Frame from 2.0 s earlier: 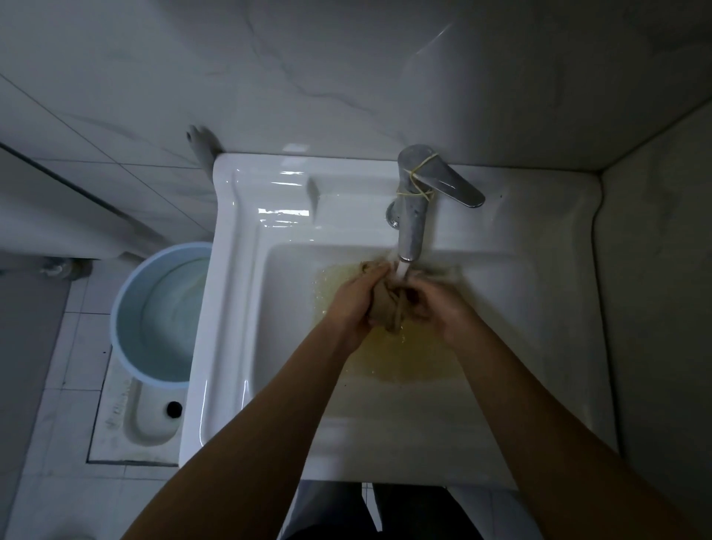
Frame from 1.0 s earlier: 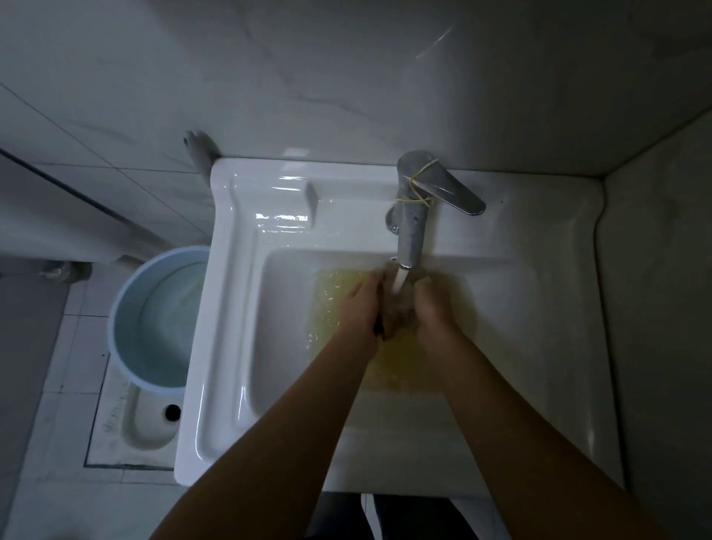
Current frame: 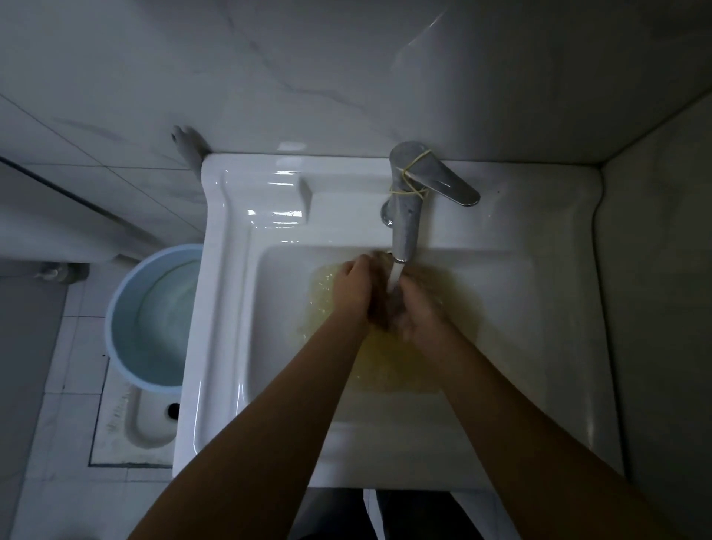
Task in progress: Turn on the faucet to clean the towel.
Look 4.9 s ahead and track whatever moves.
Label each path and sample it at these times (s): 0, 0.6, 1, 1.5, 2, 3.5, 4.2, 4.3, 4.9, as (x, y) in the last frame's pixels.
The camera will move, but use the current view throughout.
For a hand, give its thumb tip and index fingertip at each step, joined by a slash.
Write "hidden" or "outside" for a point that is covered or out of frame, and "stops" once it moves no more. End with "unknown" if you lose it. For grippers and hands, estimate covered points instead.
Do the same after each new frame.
brown towel: (386, 298) (399, 295) (392, 292) (382, 289) (398, 290) hidden (388, 339) stops
left hand: (367, 260)/(376, 265) (385, 259)/(395, 273) (410, 262)/(402, 256) (368, 262)/(392, 267) (414, 281)/(414, 275) (398, 341)/(392, 308) (277, 378)/(276, 380) stops
right hand: (387, 277)/(380, 276) (404, 263)/(381, 271) unknown

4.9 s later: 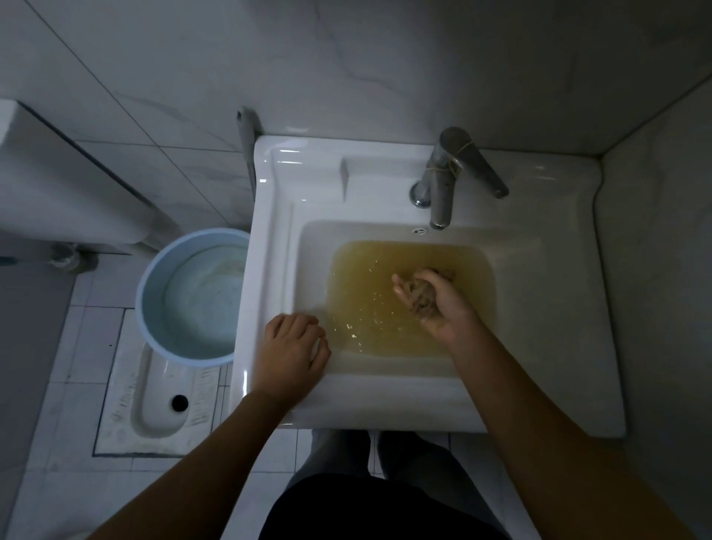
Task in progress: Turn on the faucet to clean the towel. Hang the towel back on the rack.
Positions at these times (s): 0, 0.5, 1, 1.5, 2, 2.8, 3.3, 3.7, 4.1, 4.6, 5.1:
brown towel: (422, 296) (424, 298) (423, 300) (460, 299) (460, 294) (439, 303) (451, 322) (445, 339) (451, 370) (431, 387) (321, 539)
left hand: (321, 339)/(320, 339) (321, 337)/(320, 340) (321, 337)/(318, 342) (321, 340)/(318, 344) (326, 348)/(319, 348) (326, 347)/(319, 345) (325, 347)/(320, 346) (379, 349)/(380, 354) (459, 374)/(444, 374) (413, 402)/(422, 409) outside
right hand: (408, 273)/(410, 273) (418, 259)/(421, 287) (417, 284)/(424, 295) (451, 262)/(448, 284) (451, 278)/(449, 299) (433, 270)/(425, 295) (436, 317)/(445, 313) (442, 332)/(444, 324) (447, 359)/(448, 346) (435, 374)/(436, 358) outside/(314, 523)

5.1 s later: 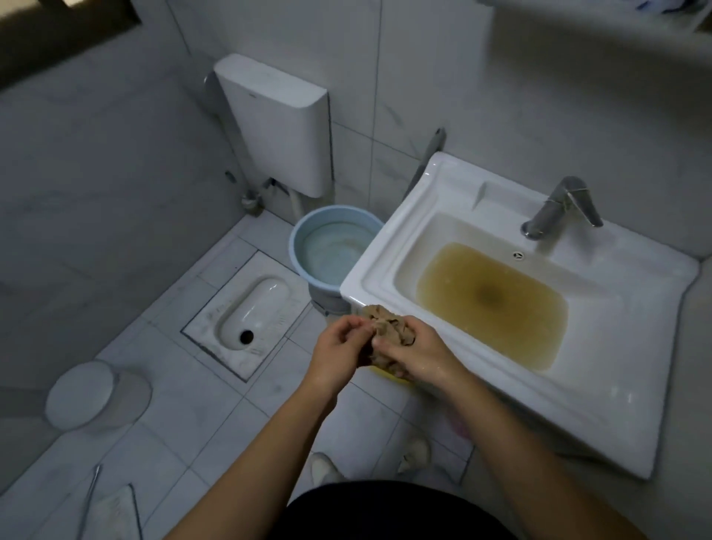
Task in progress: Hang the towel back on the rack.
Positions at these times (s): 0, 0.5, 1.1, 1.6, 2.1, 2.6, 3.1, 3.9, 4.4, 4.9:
brown towel: (386, 336) (293, 379) (179, 360) (63, 343) (79, 282) (80, 232) (133, 222) outside outside outside
left hand: (368, 329)/(374, 332) (148, 496)/(171, 501) outside outside outside outside (60, 200)/(61, 209) outside outside outside
right hand: (374, 337)/(382, 333) (293, 380)/(291, 375) (175, 359)/(184, 356) (61, 342)/(65, 339) (79, 282)/(82, 281) (79, 232)/(83, 229) (131, 224)/(134, 226) outside outside outside

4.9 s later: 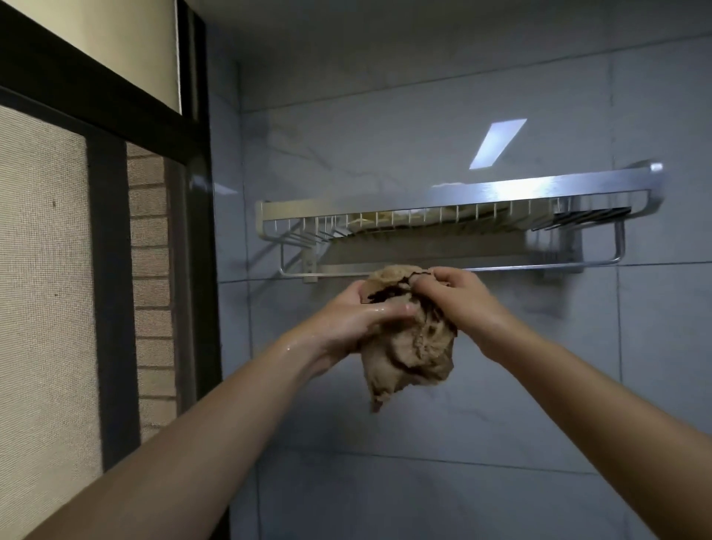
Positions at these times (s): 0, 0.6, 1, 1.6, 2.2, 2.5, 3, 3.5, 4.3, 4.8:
brown towel: (407, 332) (394, 334) (369, 399) (412, 413) (395, 306) (404, 311) (401, 311) (397, 313) (394, 313) (401, 309)
left hand: (416, 317)/(399, 291) (333, 280)/(354, 295) (370, 296)/(381, 305) (343, 339)/(344, 342) (363, 258)/(359, 246) (372, 261)/(355, 264) (363, 279)/(367, 267) (348, 285)/(354, 269) (360, 287)/(355, 272) (342, 288)/(341, 272)
right hand: (409, 276)/(404, 291) (448, 263)/(446, 293) (398, 336)/(396, 304) (427, 300)/(434, 318) (436, 261)/(440, 242) (434, 257)/(445, 259) (438, 281)/(435, 270) (455, 282)/(455, 261) (429, 275)/(421, 266) (463, 279)/(459, 265)

